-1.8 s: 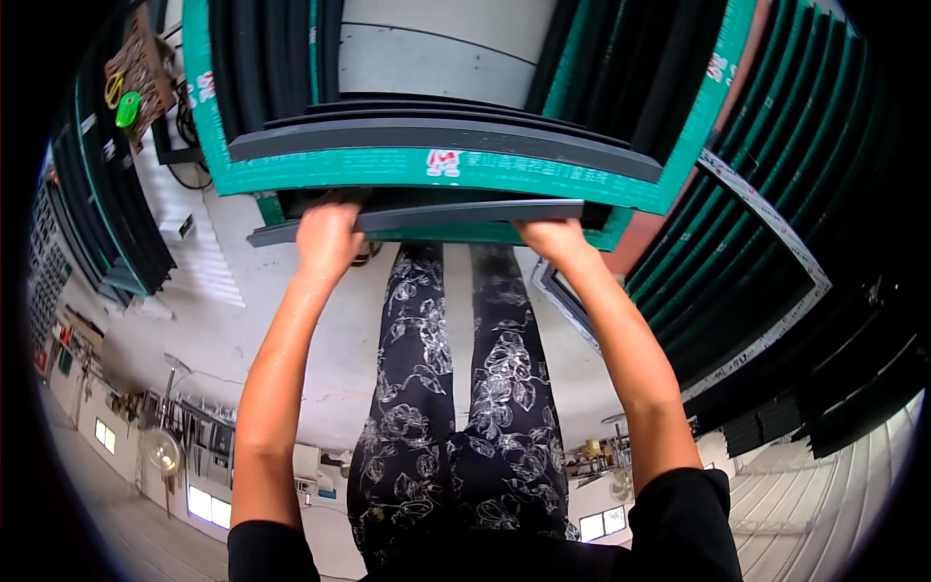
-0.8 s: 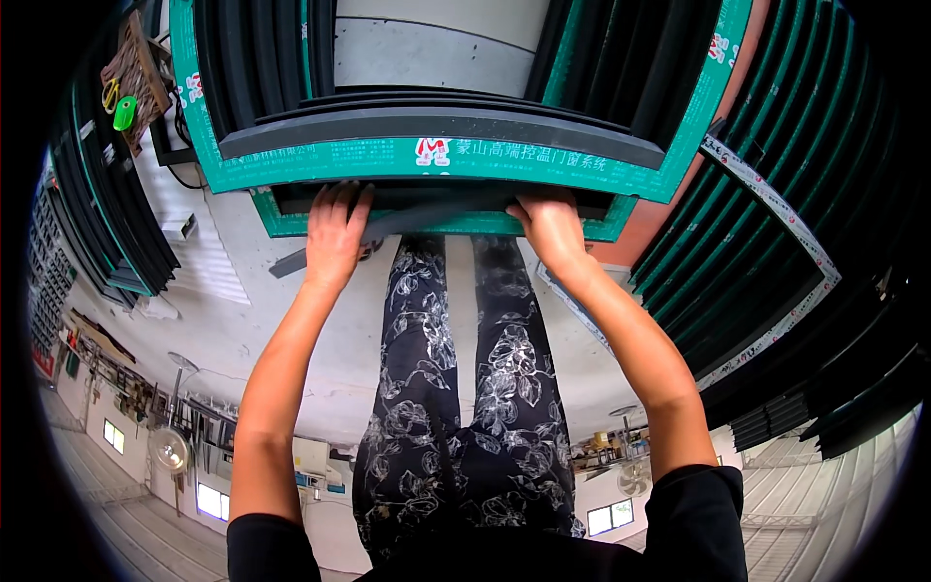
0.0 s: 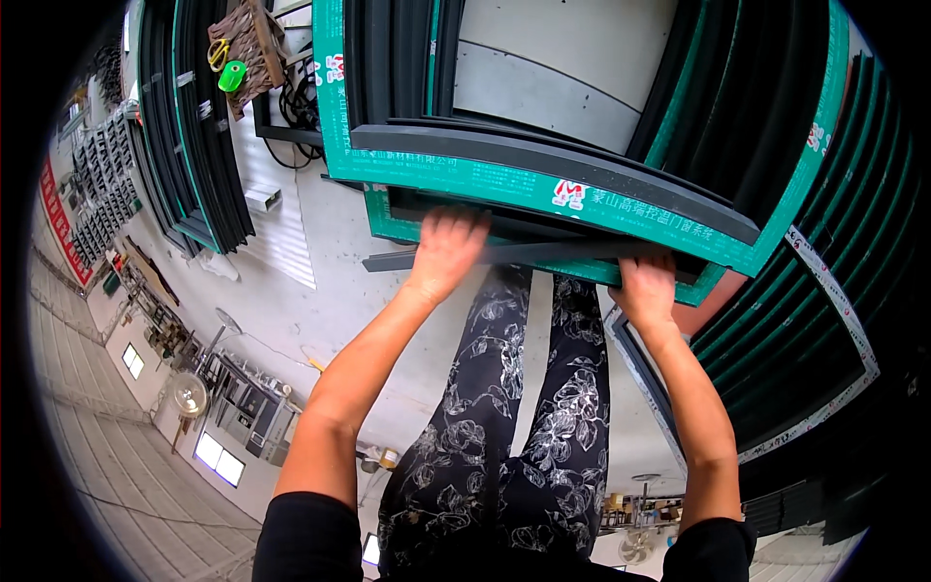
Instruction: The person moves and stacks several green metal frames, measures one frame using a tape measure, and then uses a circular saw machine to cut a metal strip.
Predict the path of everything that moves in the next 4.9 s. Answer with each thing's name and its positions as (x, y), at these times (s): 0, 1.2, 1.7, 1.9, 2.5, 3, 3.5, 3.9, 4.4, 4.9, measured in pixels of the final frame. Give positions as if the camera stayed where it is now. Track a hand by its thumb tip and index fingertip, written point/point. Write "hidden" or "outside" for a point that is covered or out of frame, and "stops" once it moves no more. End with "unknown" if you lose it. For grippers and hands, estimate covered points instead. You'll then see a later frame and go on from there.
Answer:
dark gray metal strip: (516, 253) (507, 193) (524, 138) (527, 117) (527, 80) (503, 180) (562, 139) (551, 133) stops
green metal frame: (545, 263) (535, 213) (557, 172) (564, 149) (563, 106) stops
left hand: (467, 244)/(486, 213) (443, 212)/(466, 162) (459, 154)/(490, 104) (459, 133)/(490, 85) (464, 103)/(499, 43) (442, 193)/(477, 162) (513, 152)/(509, 136) (509, 132)/(504, 116) (511, 124)/(504, 99) (504, 124)/(492, 107)
right hand: (616, 286)/(619, 246) (603, 248)/(612, 206) (641, 202)/(645, 151) (651, 185)/(654, 129) (659, 151)/(665, 98) (608, 234)/(599, 196) (621, 174)/(618, 150) (605, 154)/(616, 138) (593, 146)/(606, 128) (585, 147)/(600, 137)

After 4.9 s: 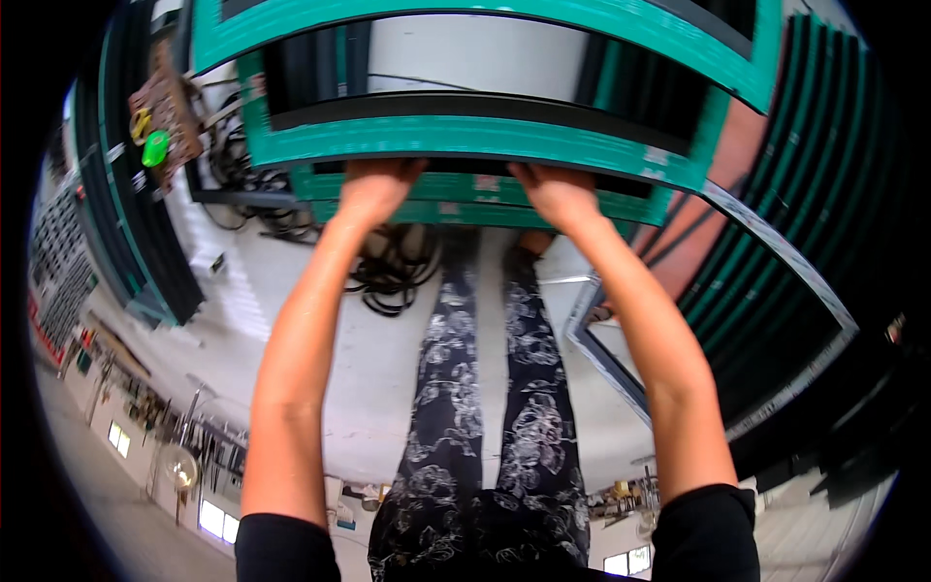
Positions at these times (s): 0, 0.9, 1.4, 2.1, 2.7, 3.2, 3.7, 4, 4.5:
left hand: (423, 163)/(410, 145) (416, 198)/(414, 151) (414, 186)/(417, 145) (408, 191)/(389, 141) (426, 401)/(434, 381) outside outside outside (481, 340)/(498, 312)
right hand: (511, 172)/(526, 157) (537, 206)/(539, 156) (534, 205)/(535, 151) (537, 215)/(542, 154) (536, 211)/(542, 153) (528, 203)/(535, 151) (527, 203)/(532, 154) (524, 204)/(531, 156) (525, 223)/(528, 194)

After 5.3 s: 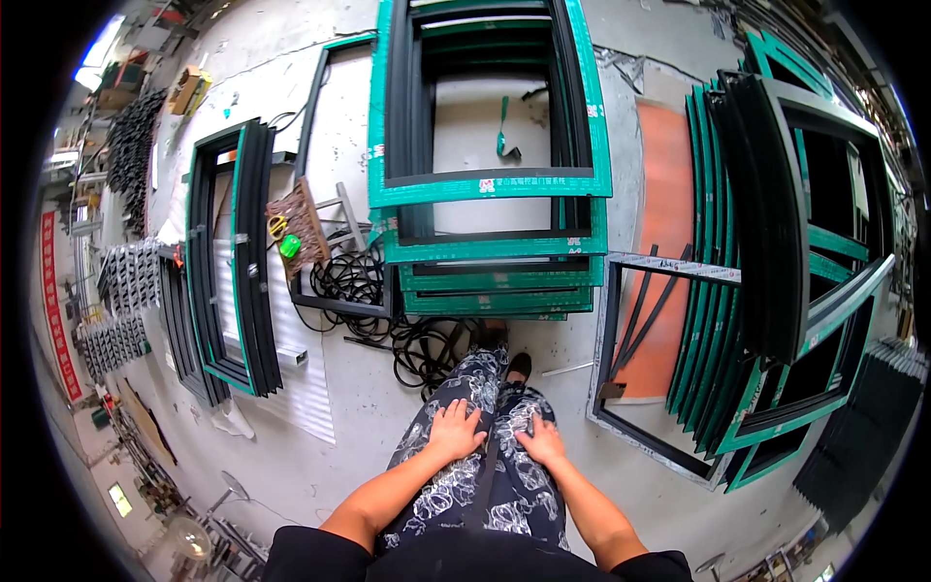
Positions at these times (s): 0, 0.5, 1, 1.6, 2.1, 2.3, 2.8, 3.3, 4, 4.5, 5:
left hand: (484, 434)/(477, 407) (462, 487)/(456, 462) (361, 476)/(366, 475) (272, 405)/(279, 410) (203, 252)/(217, 249) (208, 173)/(219, 179) (252, 58)/(263, 58) outside outside outside outside
right hand: (514, 435)/(537, 412) (548, 455)/(552, 458) (517, 418)/(522, 421) (281, 315)/(298, 304) (288, 180)/(312, 174) (301, 145)/(323, 149) (337, 41)/(345, 47) outside outside outside unknown

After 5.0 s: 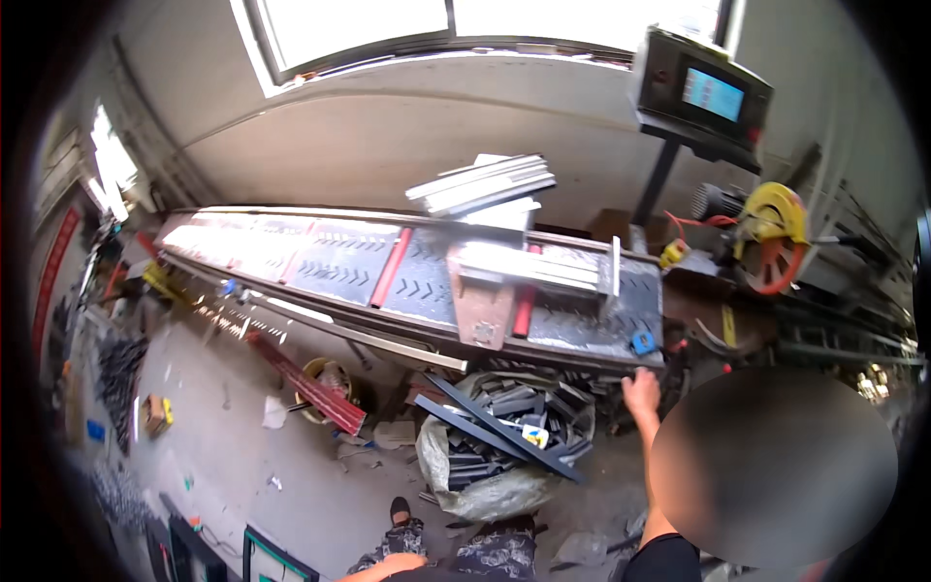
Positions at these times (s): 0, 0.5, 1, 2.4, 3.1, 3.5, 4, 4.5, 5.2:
blue tape measure: (642, 343) (555, 443) (416, 550) outside outside outside outside stops
left hand: (426, 568)/(426, 568) outside outside unknown
right hand: (629, 384)/(641, 381) (637, 334)/(654, 320) (431, 528)/(428, 518) outside outside outside outside outside outside

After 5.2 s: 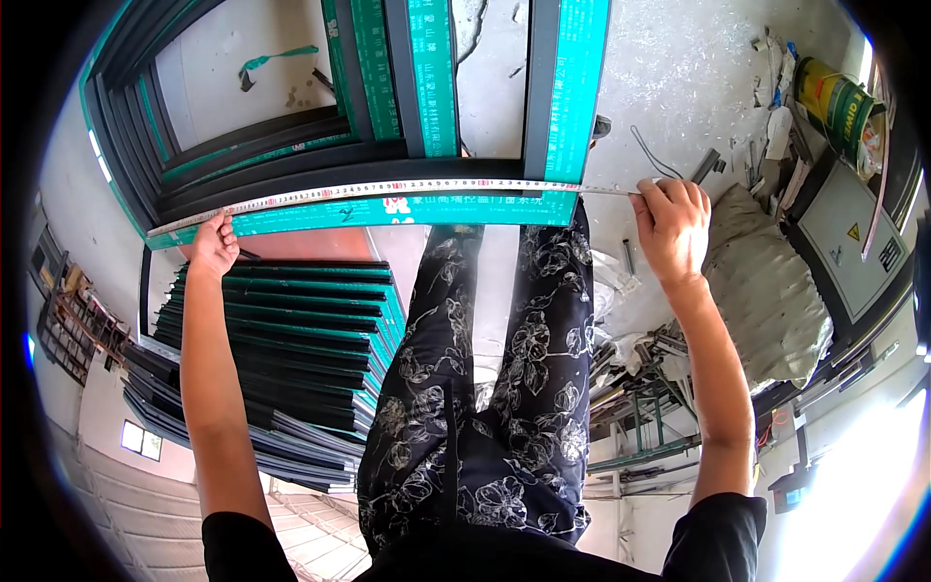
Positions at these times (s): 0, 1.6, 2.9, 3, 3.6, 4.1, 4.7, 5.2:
blue tape measure: (659, 195) (657, 194) (661, 198) (655, 193) (658, 199) (657, 197) (659, 211) (870, 168)
left hand: (220, 207)/(225, 218) (218, 209)/(222, 221) (218, 210)/(223, 222) (218, 211)/(223, 222) (213, 215)/(217, 226) (206, 218)/(212, 227) (217, 220)/(223, 226) (146, 152)/(155, 146)

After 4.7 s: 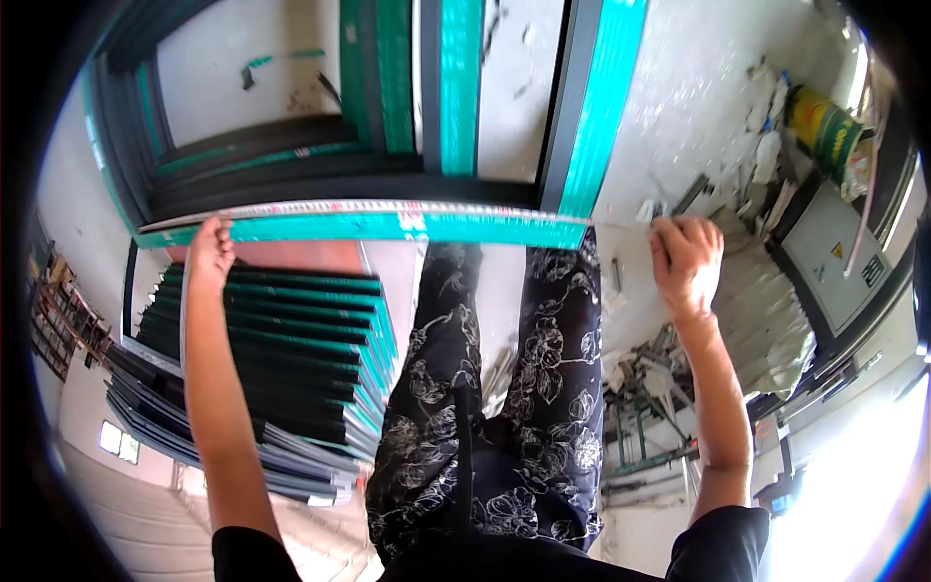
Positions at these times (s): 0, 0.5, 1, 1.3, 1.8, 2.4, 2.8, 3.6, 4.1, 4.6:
large green metal frame: (356, 227) (356, 227) (356, 227) (356, 227) (356, 227) (356, 227) (356, 227) (321, 239) (295, 209) (250, 162)
blue tape measure: (673, 230) (868, 199) hidden hidden hidden hidden hidden (632, 95) (609, 45) outside
left hand: (215, 215)/(221, 221) (152, 128)/(162, 123) (165, 18)/(175, 13) (151, 15)/(160, 10) (151, 24)/(158, 24) (143, 29)/(151, 27) (148, 29)/(154, 26) (270, 238)/(292, 245) (226, 220)/(247, 231) (181, 184)/(208, 196)
right hand: (656, 237)/(661, 224) (809, 161)/(815, 156) outside outside unknown

